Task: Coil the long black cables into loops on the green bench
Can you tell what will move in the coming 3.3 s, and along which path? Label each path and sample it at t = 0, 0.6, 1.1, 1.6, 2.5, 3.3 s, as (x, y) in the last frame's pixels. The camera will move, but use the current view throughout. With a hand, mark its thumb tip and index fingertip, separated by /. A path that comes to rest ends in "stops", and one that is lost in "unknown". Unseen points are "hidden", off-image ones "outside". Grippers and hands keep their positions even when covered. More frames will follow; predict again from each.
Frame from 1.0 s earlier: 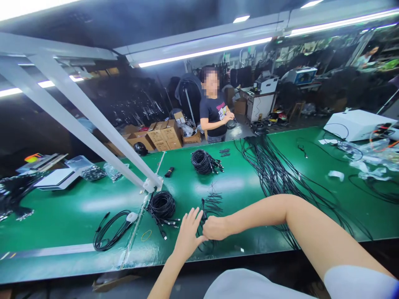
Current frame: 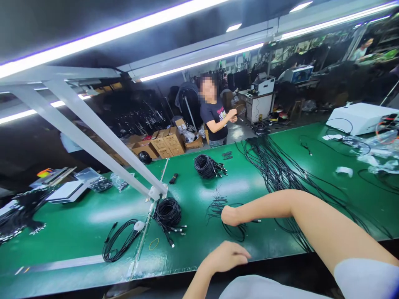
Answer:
black cable: (234, 225) (229, 262) (226, 241) (227, 249) (196, 235) (165, 211)
left hand: (237, 249)/(241, 244) (228, 236)/(224, 235) (217, 231)/(221, 233) (213, 235)/(218, 242) (186, 234)/(185, 226) (157, 211)/(154, 209)
right hand: (228, 218)/(229, 223) (230, 237)/(230, 237) (221, 234)/(223, 238) (226, 231)/(224, 226) (203, 221)/(205, 230) outside

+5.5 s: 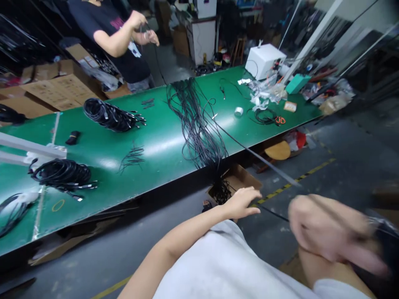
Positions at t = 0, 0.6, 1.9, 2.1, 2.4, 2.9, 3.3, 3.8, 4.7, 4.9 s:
black cable: (274, 170) (180, 236) hidden hidden hidden (176, 201) (150, 221) (135, 245) (136, 246) (127, 255)
curled white plastic scrap: (239, 110) (239, 110) (239, 110) (238, 107) (252, 83) (254, 87) hidden hidden hidden hidden
left hand: (260, 212)/(263, 202) (181, 234)/(178, 242) unknown

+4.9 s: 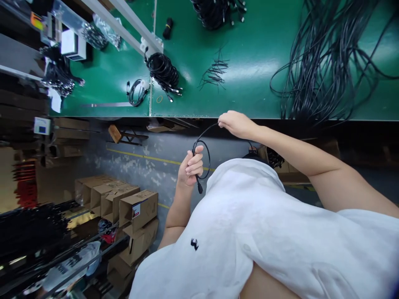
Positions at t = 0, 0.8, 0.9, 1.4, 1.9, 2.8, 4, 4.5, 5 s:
black cable: (201, 156) (215, 156) (216, 158) (184, 153) (227, 151) (176, 141) (183, 136) (216, 146) (199, 144)
left hand: (190, 150)/(199, 148) (210, 158)/(218, 164) (209, 154)/(216, 162) (163, 146)/(172, 143) (227, 153)/(232, 160) (147, 136)/(157, 135) (151, 137)/(151, 125) (221, 149)/(226, 149) (181, 138)/(185, 126)
right hand: (219, 124)/(218, 128) (222, 150)/(225, 151) (222, 148)/(225, 150) unknown

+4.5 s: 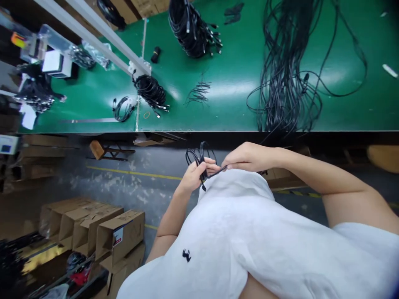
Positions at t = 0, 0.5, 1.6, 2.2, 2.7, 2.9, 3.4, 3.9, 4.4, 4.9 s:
black cable: (201, 159) (186, 158) (194, 160) (207, 167) (193, 143) (190, 155) (194, 171) (190, 136) (181, 127) (184, 114)
black twist tie: hidden hidden hidden hidden hidden hidden hidden hidden (211, 85) (209, 114)
left hand: (205, 161)/(211, 162) (167, 153)/(171, 142) (207, 154)/(210, 157) (212, 170)/(213, 175) (188, 151)/(192, 157) (181, 156)/(187, 165) (177, 169)/(185, 170) (178, 133)/(184, 139) (176, 126)/(180, 133) (180, 115)/(189, 120)
right hand: (227, 169)/(223, 173) (256, 148)/(257, 153) (230, 172)/(229, 173) (224, 167)/(220, 156) (199, 147)/(200, 152) (198, 148)/(202, 151) (192, 155)/(190, 152) (201, 136)/(202, 140) (211, 82)/(214, 84) (210, 112)/(210, 112)

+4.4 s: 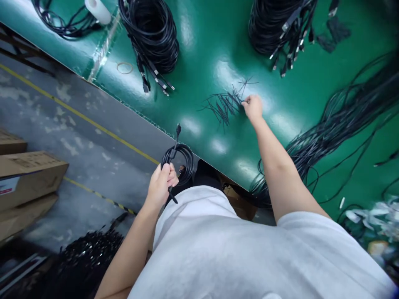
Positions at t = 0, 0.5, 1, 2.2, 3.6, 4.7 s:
black cable: (178, 164) (190, 155) (189, 174) (161, 210) (179, 147) (203, 153)
black twist tie: (242, 102) (221, 157) (192, 167) hidden hidden hidden
left hand: (171, 162)/(172, 170) (187, 156)/(194, 161) (186, 172)/(191, 166) (175, 185)/(170, 179) (188, 157)/(187, 148) (210, 157)/(210, 142)
right hand: (244, 98)/(245, 104) (223, 157)/(223, 154) (188, 170)/(188, 171) (174, 180)/(181, 177) (197, 144)/(198, 142) (212, 139)/(214, 137)

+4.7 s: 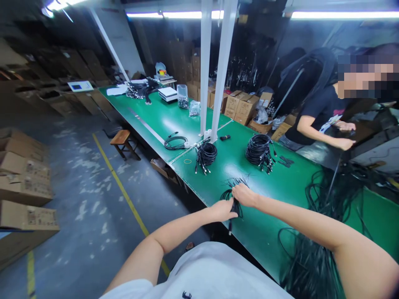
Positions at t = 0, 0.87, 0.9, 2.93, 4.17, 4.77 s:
black cable: (231, 204) (233, 209) (232, 208) (207, 149) stops
black cable: hidden hidden hidden (293, 251) outside (244, 249)
left hand: (235, 212)/(233, 202) (238, 207)/(233, 205) (237, 205)/(234, 205) (227, 210)/(225, 207) outside (234, 251)/(229, 258)
right hand: (235, 199)/(235, 199) (238, 203)/(237, 204) (237, 202)/(236, 203) (284, 254)/(276, 250) unknown

